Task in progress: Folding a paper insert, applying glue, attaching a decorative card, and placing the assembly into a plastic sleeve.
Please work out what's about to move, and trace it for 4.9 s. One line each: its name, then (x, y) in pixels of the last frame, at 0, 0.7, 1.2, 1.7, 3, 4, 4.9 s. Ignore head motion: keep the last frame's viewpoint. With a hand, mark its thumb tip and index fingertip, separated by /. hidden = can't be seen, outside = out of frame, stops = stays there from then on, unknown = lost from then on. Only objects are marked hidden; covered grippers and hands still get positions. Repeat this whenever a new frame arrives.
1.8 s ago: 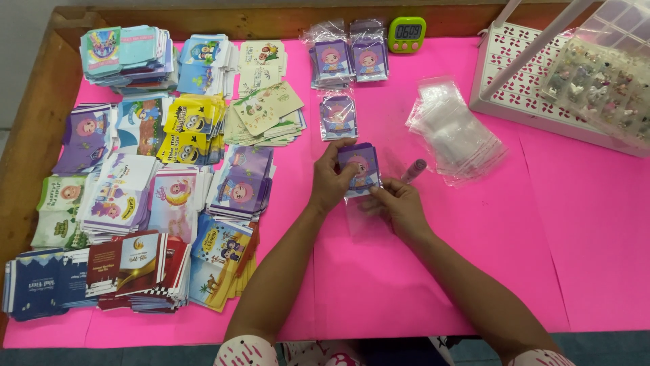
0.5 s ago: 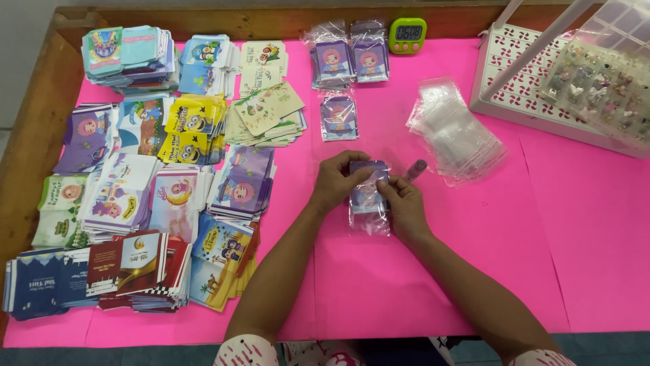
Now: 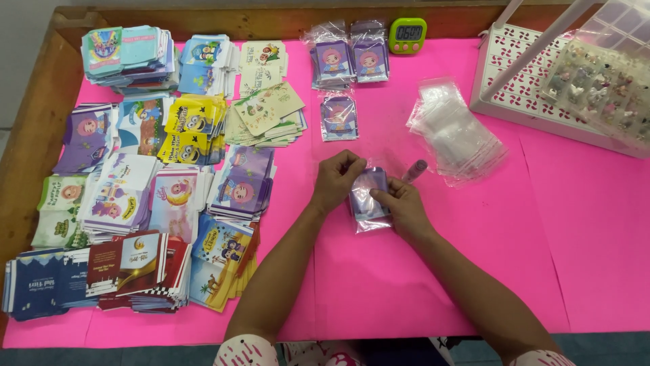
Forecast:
stack of purple cartoon envelopes: (370, 195) (372, 194) (373, 199) (374, 198) (375, 198) (370, 175) (345, 119)
clear plastic sleeve: (370, 198) (372, 192) (373, 195) (374, 194) (375, 192) (370, 171) (344, 115)
left hand: (365, 160)/(362, 170) (364, 157)/(367, 164) (366, 159)/(371, 169) (371, 164)/(372, 170) (373, 170)/(375, 168) (360, 182)/(359, 129) (332, 126)/(315, 90)

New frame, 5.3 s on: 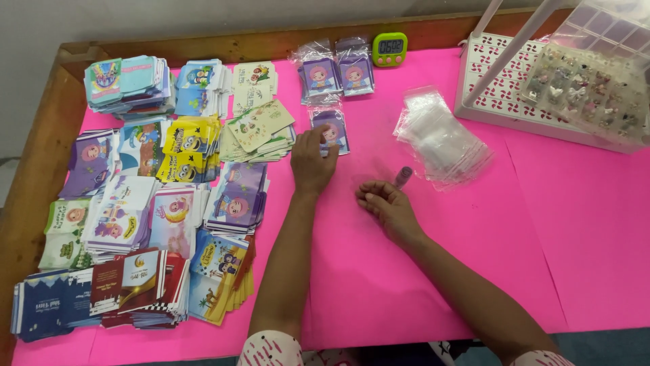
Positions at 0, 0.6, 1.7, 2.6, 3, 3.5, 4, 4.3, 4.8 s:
glue stick: (402, 178) (402, 178) (402, 178) (395, 175) (396, 175) (395, 173) (386, 172) (390, 176) (390, 177)
purple and white foldable paper envelope: (237, 194) (237, 194) (237, 194) (228, 190) (236, 189) (323, 188) (337, 189) (342, 184) (347, 186)
left hand: (335, 146)/(329, 128) (335, 151)/(330, 146) (249, 168)/(251, 169) (253, 173)/(257, 174) (273, 169)/(268, 158) (308, 170)/(301, 148) (316, 165)/(312, 145) (321, 163)/(314, 140) (335, 180)/(327, 141)
right hand: (367, 198)/(364, 186) (367, 196)/(363, 185) (388, 176)/(414, 166) (384, 186)/(409, 160) (385, 183)/(408, 159) (385, 183)/(404, 165) (386, 180)/(393, 168) (388, 184)/(396, 171) (389, 182)/(409, 168)

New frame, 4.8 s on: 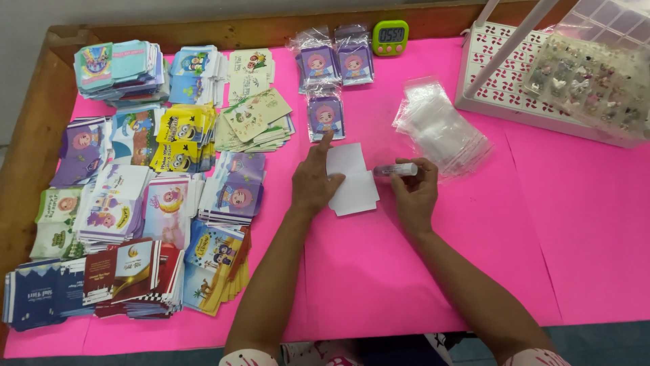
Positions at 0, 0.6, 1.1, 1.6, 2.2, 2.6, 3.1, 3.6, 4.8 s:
glue stick: (395, 170) (381, 170) (378, 170) (380, 179) (384, 190) (384, 197) (363, 203) (349, 209) (371, 206)
left hand: (337, 173)/(330, 132) (339, 178)/(339, 137) (355, 185)/(362, 177) stops
right hand: (392, 175)/(414, 161) (383, 177)/(391, 155) (379, 177)/(381, 154) (379, 187)/(380, 162) (384, 201)/(383, 172) (384, 210)/(383, 180) (360, 218)/(366, 189) (350, 216)/(351, 194) (375, 213)/(367, 194)

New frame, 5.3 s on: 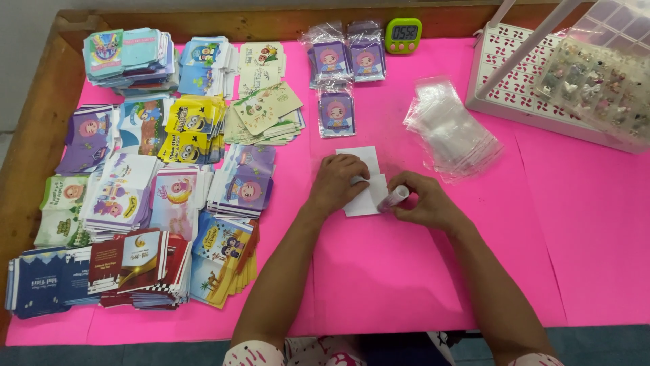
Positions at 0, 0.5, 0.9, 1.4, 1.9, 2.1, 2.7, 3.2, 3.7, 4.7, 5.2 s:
glue stick: (393, 198) (404, 180) (414, 168) stops
purple and white foldable paper envelope: (362, 181) (362, 181) (362, 180) (362, 180) (361, 180) (361, 178) (360, 176) (352, 160) (348, 161) stops
left hand: (365, 184)/(367, 177) (364, 183)/(366, 178) (363, 182)/(366, 177) (363, 182)/(365, 177) (366, 183)/(367, 177) (367, 183)/(368, 177) (377, 198)/(372, 175) (356, 188)/(346, 159) (345, 188)/(350, 167) (329, 187)/(360, 185) (330, 190)/(362, 187)
right hand: (392, 210)/(387, 187) (406, 194)/(406, 177) (403, 178)/(420, 159) (414, 175)/(433, 168) (370, 211)/(372, 209) (370, 207)/(371, 205) (372, 203)/(374, 200) (361, 185)/(361, 184) (372, 193)/(368, 189) (373, 201)/(370, 180) (372, 201)/(374, 174)

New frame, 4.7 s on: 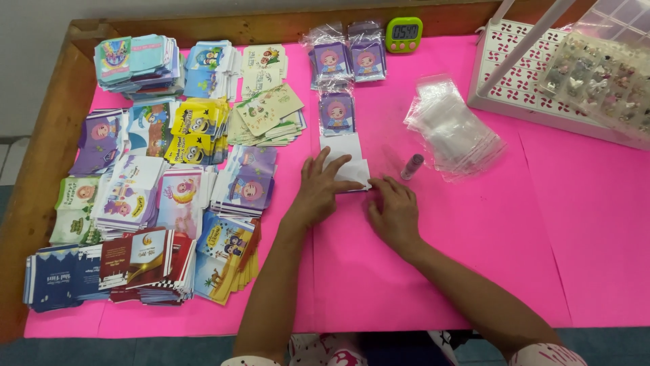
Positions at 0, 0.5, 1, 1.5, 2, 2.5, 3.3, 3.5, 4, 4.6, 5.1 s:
purple and white foldable paper envelope: (344, 163) (344, 162) (342, 162) (343, 162) (343, 162) (343, 163) (345, 173) (347, 174) (347, 174) (346, 174) (347, 188)
left hand: (329, 189)/(360, 187) (330, 192)/(362, 189) (332, 192)/(361, 180) (339, 193)/(365, 179) (340, 188)/(364, 164) (338, 188)/(363, 160) (330, 163)/(328, 142) (331, 162)/(333, 141) (345, 162)/(338, 141) (331, 170)/(322, 129) (330, 178)/(333, 138)
right hand: (374, 203)/(370, 182) (372, 204)/(374, 176) (365, 204)/(362, 194) (364, 204)/(359, 196) (364, 204)/(360, 197) (361, 202)/(360, 187) (357, 205)/(366, 198) (358, 205)/(366, 198) (358, 205)/(357, 193) (360, 203)/(359, 193) (364, 199)/(368, 193)

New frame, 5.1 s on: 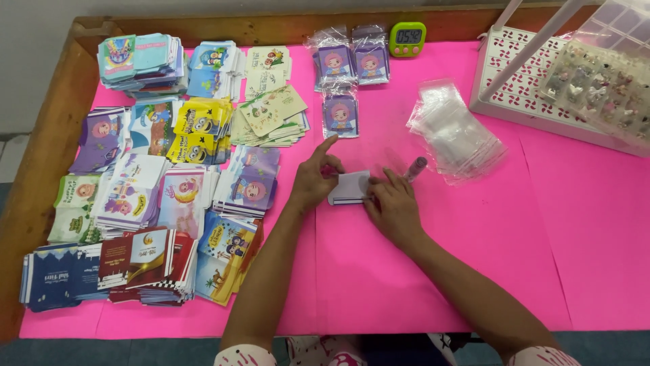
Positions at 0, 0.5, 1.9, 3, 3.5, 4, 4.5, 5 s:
left hand: (333, 177)/(337, 137) (329, 178)/(355, 163) (344, 171)/(359, 151) (326, 175)/(335, 162) (338, 185)/(337, 173) (338, 179)/(337, 176) (327, 162)/(332, 152) (340, 179)/(340, 156)
right hand: (366, 199)/(370, 193) (364, 196)/(363, 195) (365, 205)/(364, 190) (363, 205)/(363, 192) (363, 204)/(363, 194) (370, 201)/(374, 179) (385, 188)/(379, 189) (396, 182)/(392, 180)

